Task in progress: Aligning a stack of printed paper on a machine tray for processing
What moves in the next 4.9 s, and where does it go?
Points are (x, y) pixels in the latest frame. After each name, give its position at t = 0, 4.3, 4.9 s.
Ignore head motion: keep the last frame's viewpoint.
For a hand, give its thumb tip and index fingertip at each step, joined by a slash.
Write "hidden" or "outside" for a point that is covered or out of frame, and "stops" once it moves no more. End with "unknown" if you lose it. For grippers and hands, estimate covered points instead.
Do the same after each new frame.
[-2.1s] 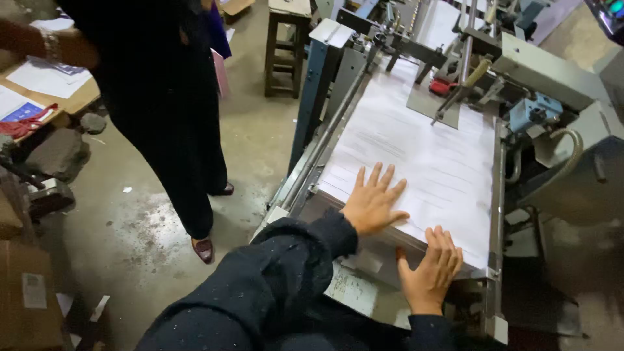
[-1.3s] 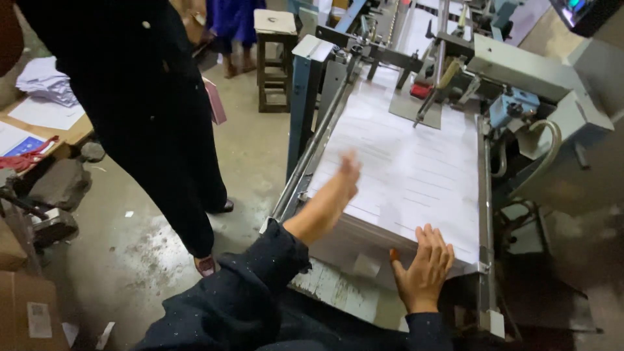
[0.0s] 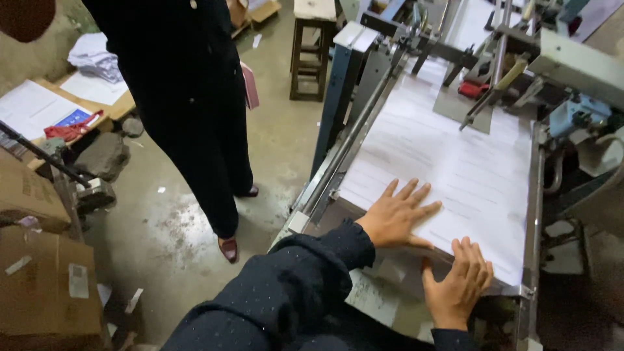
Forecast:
left hand: (433, 249)/(441, 201) (415, 250)/(446, 213) (415, 248)/(446, 211)

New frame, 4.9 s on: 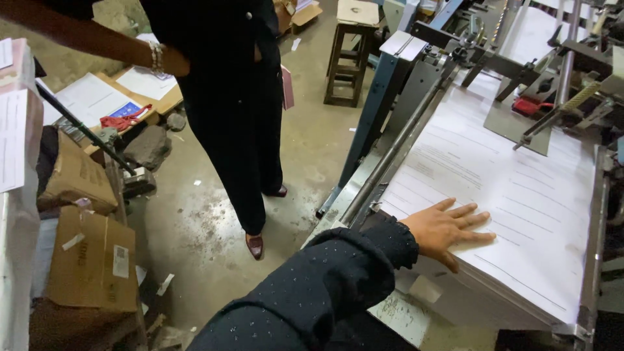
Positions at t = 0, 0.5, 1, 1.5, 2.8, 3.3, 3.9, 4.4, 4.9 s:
left hand: (456, 273)/(495, 238) (458, 275)/(497, 237) (456, 261)/(491, 222) (458, 269)/(483, 231) (225, 63)/(219, 67) (231, 99)/(222, 90) (224, 101)/(217, 96) (221, 117)/(217, 113) (216, 117)/(216, 112)

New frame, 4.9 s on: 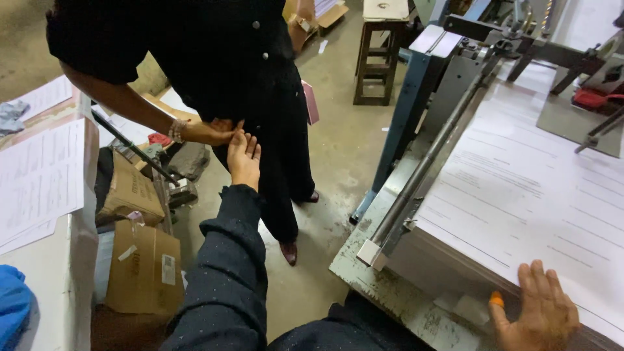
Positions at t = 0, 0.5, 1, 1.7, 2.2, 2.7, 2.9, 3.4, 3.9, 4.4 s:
stack of printed white paper: (531, 195) (531, 195) (531, 195) (531, 195) (531, 195) (530, 192) (527, 198) (534, 193) (540, 197) (546, 198)
left hand: (240, 137)/(240, 132) (347, 168)/(352, 161) (516, 263)/(558, 250) (526, 278)/(553, 260) (533, 295)/(554, 259) (550, 312)/(562, 263) (544, 311)/(559, 264) (542, 307)/(560, 262) stops
right hand: (497, 292)/(524, 265) (499, 305)/(528, 274) (500, 306)/(535, 279) (506, 305)/(533, 276) (537, 309)/(559, 277) (533, 193)/(555, 173) (532, 193)/(552, 175) (530, 190)/(553, 174) (538, 180)/(562, 167) (552, 213)/(575, 194)

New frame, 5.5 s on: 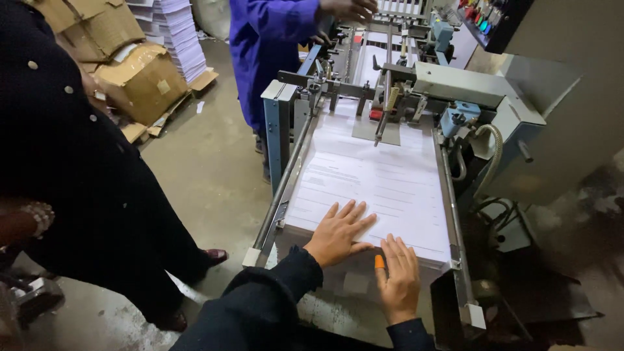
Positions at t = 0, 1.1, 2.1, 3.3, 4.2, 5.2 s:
left hand: (373, 247)/(376, 214) (122, 237)/(54, 254) (161, 287)/(145, 295) (368, 245)/(374, 222) stops

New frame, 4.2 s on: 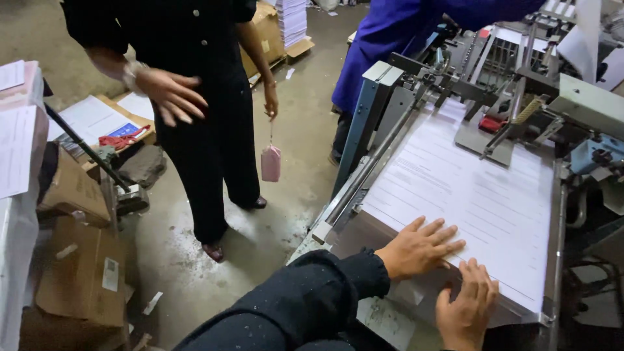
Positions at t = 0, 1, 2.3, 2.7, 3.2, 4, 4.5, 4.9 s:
left hand: (447, 263)/(464, 242) (450, 264)/(466, 243) (451, 266)/(464, 242) (444, 263)/(463, 245) (472, 245)/(480, 198) (409, 176)/(419, 168) (462, 267)/(478, 247) (464, 269)/(476, 250)

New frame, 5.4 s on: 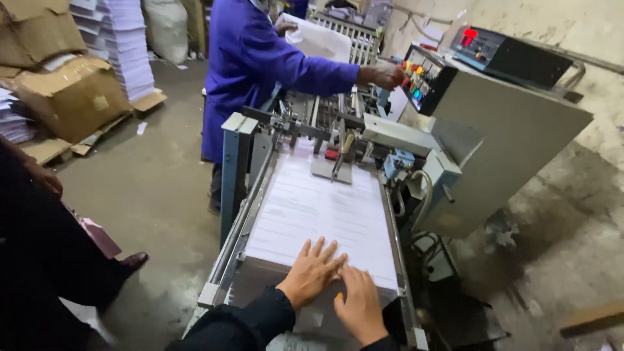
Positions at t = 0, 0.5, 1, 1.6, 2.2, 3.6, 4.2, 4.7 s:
stack of printed white paper: (322, 216) (322, 216) (320, 219) (329, 233) (327, 215) stops
left hand: (341, 279)/(347, 256) (339, 278)/(346, 254) (346, 277)/(345, 253) (352, 272)/(348, 248) (343, 277)/(346, 253) (354, 276)/(354, 257) (350, 270)/(356, 251) (349, 270)/(353, 248)
right hand: (341, 297)/(339, 274) (356, 264)/(358, 249) (375, 275)/(398, 251) (377, 272)/(396, 247) (373, 269)/(397, 248) stops

